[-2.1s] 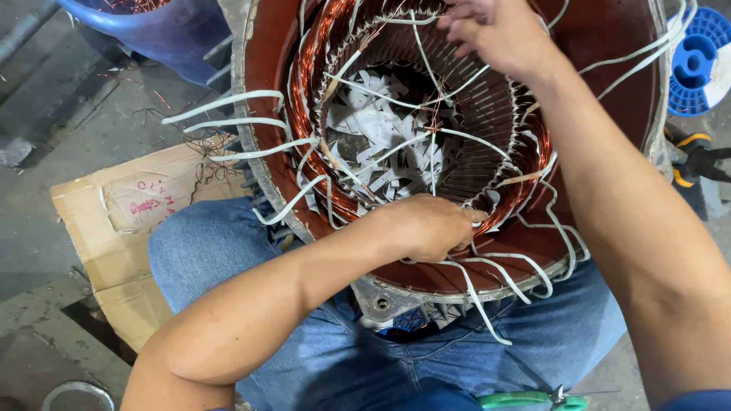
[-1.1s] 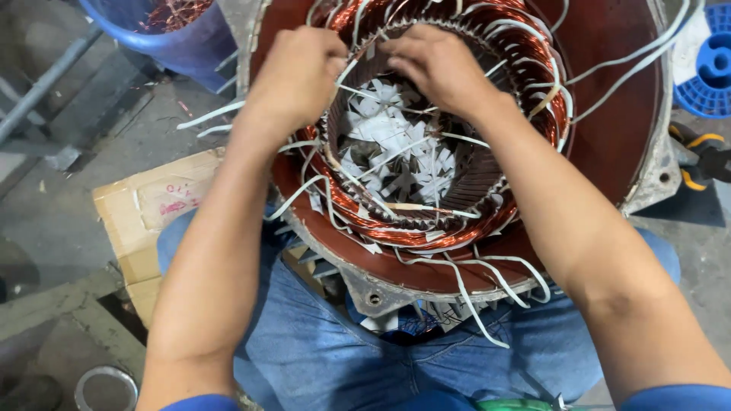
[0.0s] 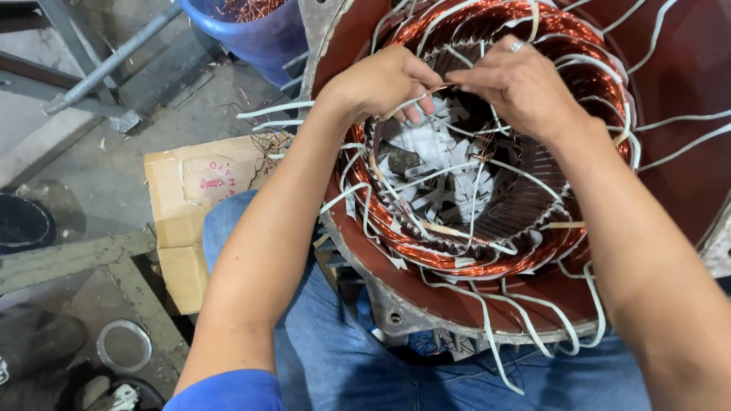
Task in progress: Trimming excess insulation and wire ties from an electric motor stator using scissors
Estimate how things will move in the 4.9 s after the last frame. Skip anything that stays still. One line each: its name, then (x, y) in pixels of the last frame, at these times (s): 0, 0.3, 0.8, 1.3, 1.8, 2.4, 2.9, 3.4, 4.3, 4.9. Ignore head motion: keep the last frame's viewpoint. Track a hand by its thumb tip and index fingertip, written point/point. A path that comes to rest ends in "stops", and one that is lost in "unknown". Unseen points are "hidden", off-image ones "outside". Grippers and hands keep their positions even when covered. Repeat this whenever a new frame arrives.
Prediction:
tan-and-white sleeved copper lead wire: (413, 100) (415, 99) (425, 101) (434, 97) (431, 92) (449, 75) (449, 76) (445, 71) (444, 68) (449, 73)
white sleeved copper lead wire: (459, 56) (459, 56) (459, 56) (459, 56) (459, 56) (459, 56) (459, 56) (459, 56) (445, 47) (453, 61)
left hand: (420, 95)/(437, 90) (402, 94)/(424, 85) (423, 98)/(432, 94) (427, 108)/(436, 109) (421, 99)/(437, 102) (431, 85)/(443, 91) (430, 95)/(435, 99) (433, 78)/(448, 71) (414, 89)/(444, 76) (447, 68)/(435, 88)
right hand: (471, 87)/(458, 79) (471, 94)/(459, 81) (465, 97)/(463, 84) (466, 96)/(456, 86) (465, 96)/(457, 87) (476, 100)/(459, 71) (500, 135)/(487, 101) (498, 145)/(484, 124) (483, 58)/(474, 44) (480, 120)/(475, 107)

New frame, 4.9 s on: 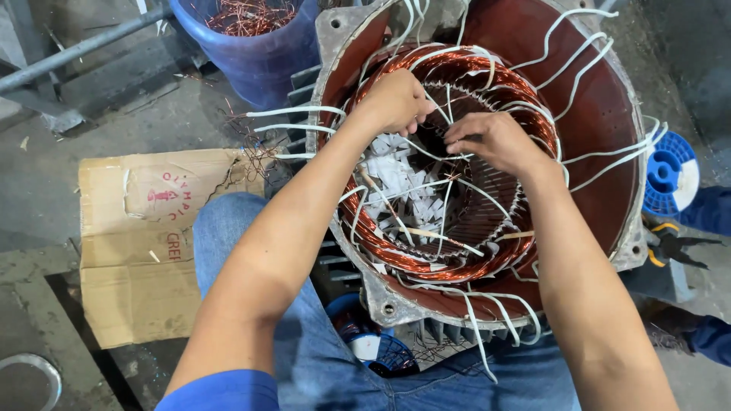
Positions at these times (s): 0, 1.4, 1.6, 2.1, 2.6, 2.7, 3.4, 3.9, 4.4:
tan-and-white sleeved copper lead wire: (424, 115) (417, 133) (416, 139) (419, 138) (427, 126) (428, 129) (428, 128) (416, 131) (420, 132)
left hand: (429, 110)/(418, 125) (410, 137)/(419, 134) (412, 142)/(419, 142) (410, 129)/(419, 135) (413, 122)/(426, 132) (418, 125)/(424, 131) (425, 126)/(428, 128) (416, 124)/(424, 131) (413, 139)/(422, 131)
right hand: (452, 154)/(447, 144) (430, 134)/(428, 130) (431, 135)/(428, 133) (432, 135)/(428, 129) (442, 136)/(431, 122) (440, 136)/(431, 123) (445, 131)/(432, 127) (434, 134)/(431, 121) (434, 135)/(431, 130)

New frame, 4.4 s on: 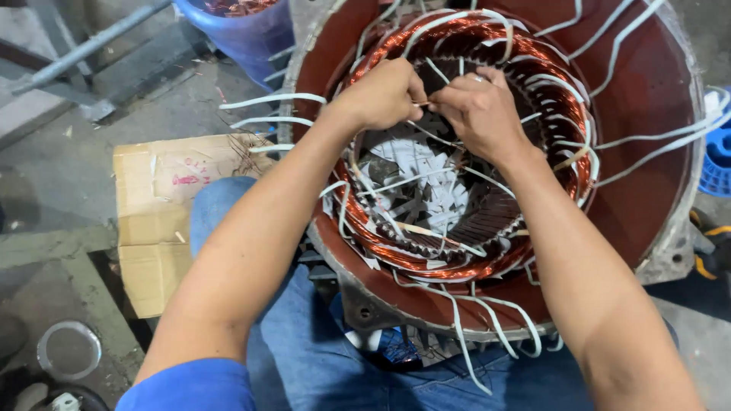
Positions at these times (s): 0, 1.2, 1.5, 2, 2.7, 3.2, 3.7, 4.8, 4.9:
tan-and-white sleeved copper lead wire: (419, 104) (431, 98) (435, 100) (431, 93) (427, 102) (425, 107) (428, 98) (421, 103) (422, 100)
left hand: (410, 113)/(422, 103) (417, 96)/(419, 101) (418, 101)/(421, 105) (419, 95)/(416, 99) (420, 111)/(425, 106) (420, 104)/(414, 105) stops
right hand: (437, 106)/(433, 100) (452, 102)/(443, 101) (448, 101)/(444, 111) (455, 98)/(454, 83) (447, 108)/(444, 95) (441, 111)/(439, 109) (443, 101)/(439, 105) (440, 107)/(433, 98) (439, 109)/(432, 99)

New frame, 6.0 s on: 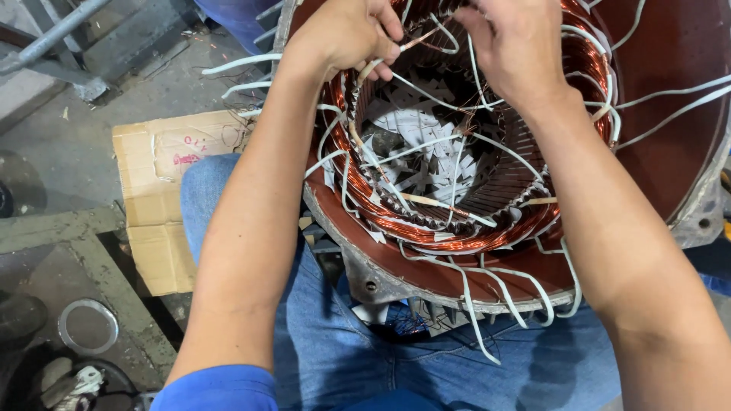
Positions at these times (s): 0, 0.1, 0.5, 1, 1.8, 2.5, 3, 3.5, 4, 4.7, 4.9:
tan-and-white sleeved copper lead wire: (394, 53) (389, 40) (384, 33) (420, 63) (411, 73) (429, 72) (428, 72) (426, 67) (432, 58) (420, 59) (421, 59)
white sleeved copper lead wire: (447, 35) (444, 35) (449, 23) (446, 26) (437, 21) (440, 30) (443, 30) (438, 27) stops
left hand: (390, 50)/(397, 34) (384, 42)/(394, 32) (380, 28)/(384, 16) (420, 54)/(426, 60) (428, 63)/(427, 73) (426, 69)/(430, 76) (430, 67)/(432, 78) (422, 73)/(426, 68) (421, 54)/(427, 57) (412, 67)/(408, 59) (414, 64)/(408, 52)

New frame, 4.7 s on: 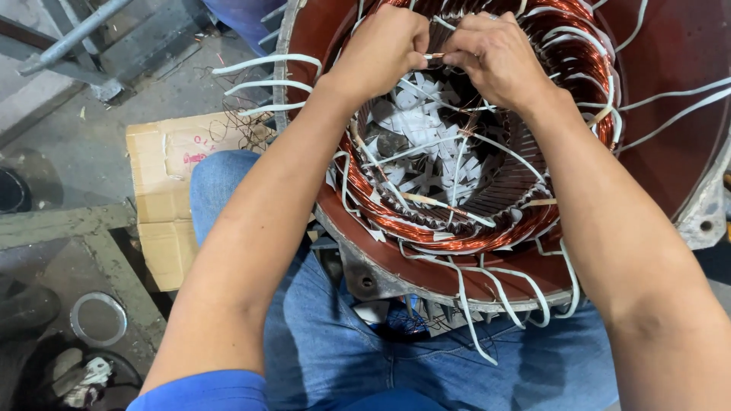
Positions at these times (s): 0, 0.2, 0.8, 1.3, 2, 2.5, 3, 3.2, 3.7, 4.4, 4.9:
tan-and-white sleeved copper lead wire: (427, 57) (428, 57) (428, 56) (436, 64) (438, 74) (434, 71) (438, 83) (443, 84) (450, 74) (449, 71) (443, 66)
white sleeved copper lead wire: (445, 24) (444, 22) (444, 20) (454, 24) (457, 38) (449, 31) (451, 34) (452, 36) (457, 39) (458, 37) (463, 43)
left hand: (419, 64)/(415, 56) (421, 61)/(415, 49) (418, 59)/(420, 57) (427, 63)/(427, 64) (432, 70)/(433, 76) (429, 68)/(425, 76) (446, 74)/(447, 89) (447, 78)/(447, 92) (444, 73)/(447, 91) (438, 74)/(440, 91) (441, 64)/(443, 79)
right hand: (450, 59)/(453, 60) (451, 59)/(452, 59) (462, 51)/(457, 62) (464, 63)/(465, 74) (452, 76)/(458, 78) (452, 76)/(448, 74) (453, 81)/(452, 83) (456, 88)/(452, 81) (467, 80)/(463, 72) (485, 60)/(481, 57) (457, 100)/(454, 103)

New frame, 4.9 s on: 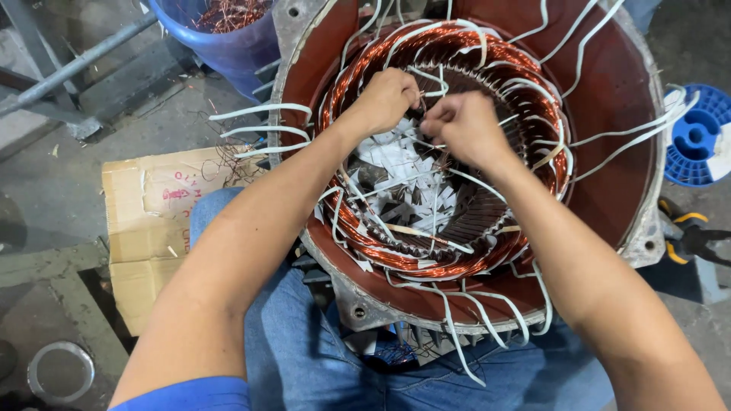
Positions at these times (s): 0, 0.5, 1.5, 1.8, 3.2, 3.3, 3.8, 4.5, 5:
tan-and-white sleeved copper lead wire: (413, 97) (414, 101) (411, 101) (409, 105) (412, 115) (412, 117) (406, 112) (411, 106) (403, 112)
left hand: (412, 96)/(414, 108) (408, 101)/(416, 114) (410, 101)/(412, 112) (400, 102)/(406, 113) (413, 112)/(413, 124) (411, 115)/(412, 125) (405, 109)/(413, 116) (413, 99)/(416, 111) (411, 107)/(419, 117)
right hand: (427, 127)/(426, 130) (428, 95)/(419, 102) (425, 97)/(420, 100) (423, 98)/(416, 109) (413, 77)/(420, 88) (414, 88)/(416, 102) (402, 73)/(392, 67) (439, 122)/(439, 119) (420, 115)/(417, 125)

